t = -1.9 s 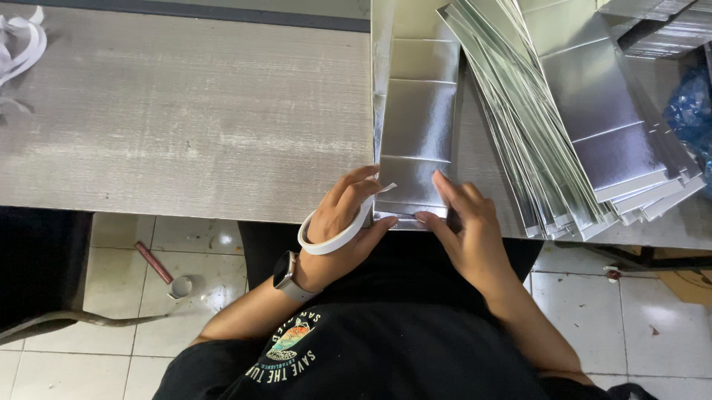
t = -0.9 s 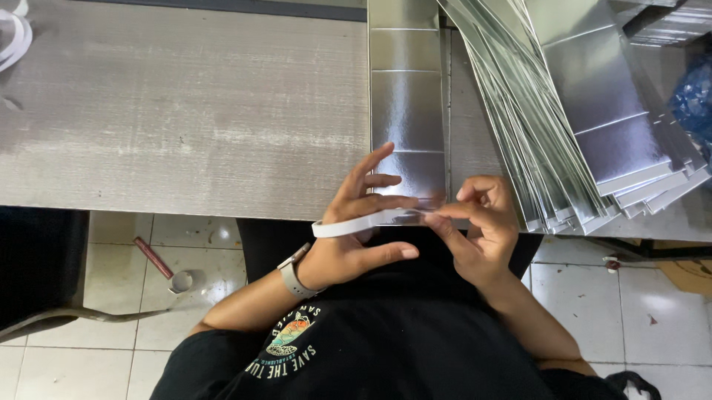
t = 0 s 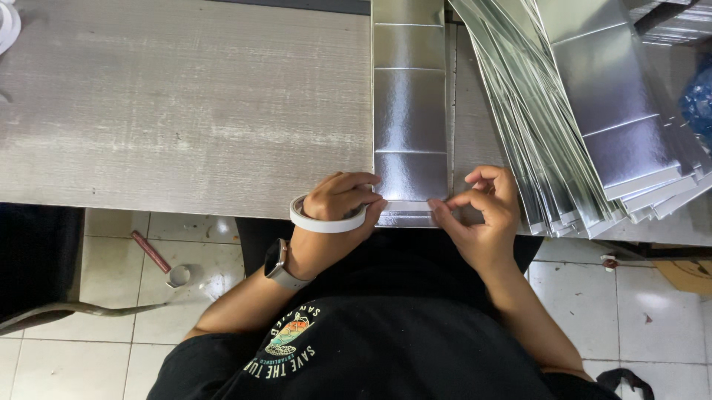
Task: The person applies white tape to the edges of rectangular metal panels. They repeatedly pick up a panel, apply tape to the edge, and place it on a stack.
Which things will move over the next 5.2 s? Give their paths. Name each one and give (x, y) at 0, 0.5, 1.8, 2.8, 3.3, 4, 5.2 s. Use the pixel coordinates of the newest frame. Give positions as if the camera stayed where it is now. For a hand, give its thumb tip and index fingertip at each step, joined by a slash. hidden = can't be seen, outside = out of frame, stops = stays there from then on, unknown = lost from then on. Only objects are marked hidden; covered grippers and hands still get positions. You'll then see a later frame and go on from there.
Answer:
white tape roll: (328, 216) (329, 218) (318, 239) (309, 239) (325, 237) (330, 222) (333, 223)
creased silver panel: (409, 83) (410, 84) (408, 80) (591, 60) (597, 66) stops
left hand: (384, 200)/(379, 200) (383, 199)/(379, 201) (377, 208)/(366, 218) (370, 212)/(365, 214) (384, 208)/(381, 205) (391, 212)/(374, 179) (396, 228)/(387, 179)
right hand: (432, 197)/(452, 212) (432, 199)/(461, 218) (381, 196)/(378, 148) (617, 178)/(597, 176) (394, 235)/(405, 176) (450, 199)/(453, 184) (450, 210)/(457, 216)

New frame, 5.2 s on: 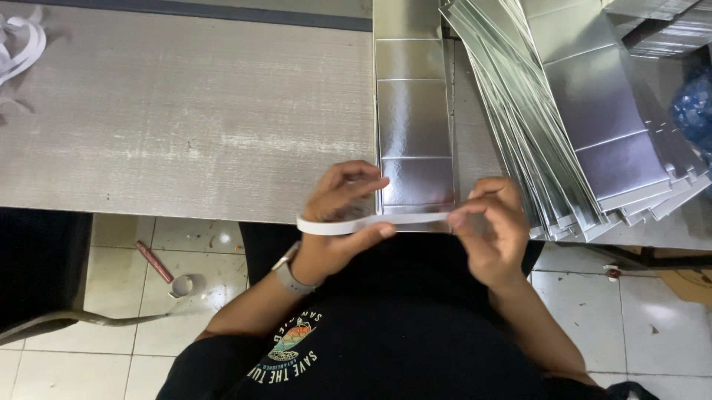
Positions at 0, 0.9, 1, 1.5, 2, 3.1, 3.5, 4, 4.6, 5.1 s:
white tape roll: (336, 224) (327, 218) (327, 218) (332, 223) (326, 237) (335, 249) (327, 233) (321, 231) (332, 253) (341, 248)
creased silver panel: (413, 90) (412, 92) (411, 92) (412, 92) (407, 91) (592, 76) (587, 68) stops
creased silver panel: hidden hidden hidden hidden hidden (415, 105) (415, 105) (414, 104) (412, 107) (378, 106)
left hand: (397, 228)/(388, 181) (384, 203)/(383, 202) (384, 202)/(383, 201) (383, 205)/(381, 204) (378, 210)/(371, 215) (401, 233)/(395, 237) (379, 210)/(381, 201) (371, 202)/(366, 187) (393, 238)/(383, 219) (400, 234)/(396, 222)
right hand: (450, 212)/(456, 218) (440, 201)/(457, 211) (440, 202)/(456, 212) (413, 204)/(422, 163) (386, 202)/(376, 151) (610, 171)/(594, 175) (425, 231)/(434, 187) (404, 218)/(399, 191) (399, 230)/(396, 201) (468, 188)/(483, 159)

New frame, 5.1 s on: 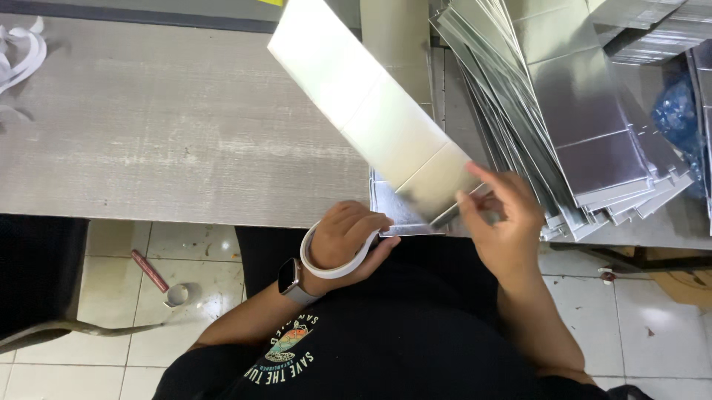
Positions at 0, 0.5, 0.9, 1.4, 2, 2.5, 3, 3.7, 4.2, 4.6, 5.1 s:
white tape roll: (337, 251) (334, 251) (336, 242) (330, 222) (328, 222) (330, 225) (332, 226) (301, 253) (308, 252) (310, 246) (320, 243)
creased silver panel: (372, 113) (406, 87) (399, 93) (400, 93) (398, 94) (397, 95) (397, 96) (396, 95) (401, 122) (573, 83) (571, 81)
creased silver panel: hidden hidden hidden hidden hidden hidden hidden hidden (415, 36) (415, 36) (404, 115)
left hand: (394, 237)/(391, 225) (392, 235)/(389, 224) (403, 233)/(397, 218) (390, 208)/(383, 200) (382, 201)/(379, 205) (380, 203)/(376, 207) (378, 222)/(378, 206) (363, 216)/(354, 221) (371, 223)/(365, 222) (370, 218)/(365, 216) (380, 217)/(373, 210)
right hand: (460, 192)/(474, 164) (430, 202)/(442, 173) (415, 215)/(418, 201) (442, 190)/(450, 202) (431, 197)/(444, 204) (440, 192)/(478, 205) (388, 201)/(372, 157) (382, 204)/(378, 155) (438, 215)/(422, 217) (615, 186)/(584, 177) (391, 245)/(397, 207)

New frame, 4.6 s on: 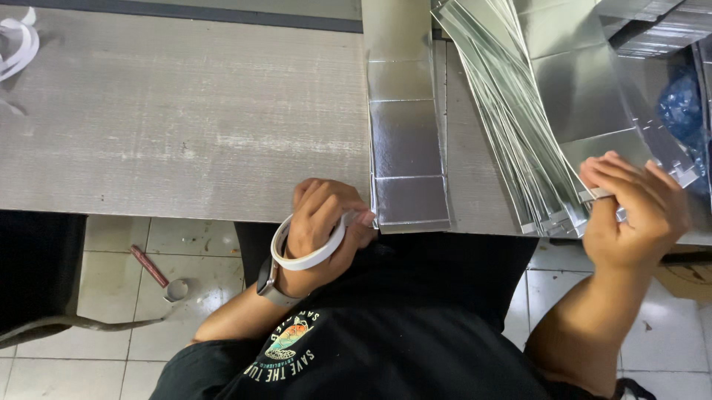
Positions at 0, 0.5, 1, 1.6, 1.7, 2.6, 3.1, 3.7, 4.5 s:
white tape roll: (308, 242) (318, 239) (328, 229) (327, 231) (327, 231) (332, 233) (332, 232) (345, 225) (329, 218)
creased silver panel: (404, 109) (403, 108) (456, 114) (393, 94) (394, 95) (395, 89) (391, 92) (392, 86) (392, 86)
left hand: (368, 213)/(363, 211) (378, 213)/(372, 206) (390, 218)/(369, 188) (390, 220)/(366, 185) (392, 219)/(367, 185) (390, 218)/(382, 189) (395, 214)/(367, 180) (413, 236)/(396, 166) (383, 198)/(381, 199)
right hand: (617, 182)/(586, 172) (390, 241)/(396, 202) (496, 191)/(485, 182) (430, 215)/(467, 170) (420, 214)/(453, 171) (415, 195)/(454, 178) (390, 202)/(389, 201) (436, 188)/(445, 193) (435, 183)/(443, 190)

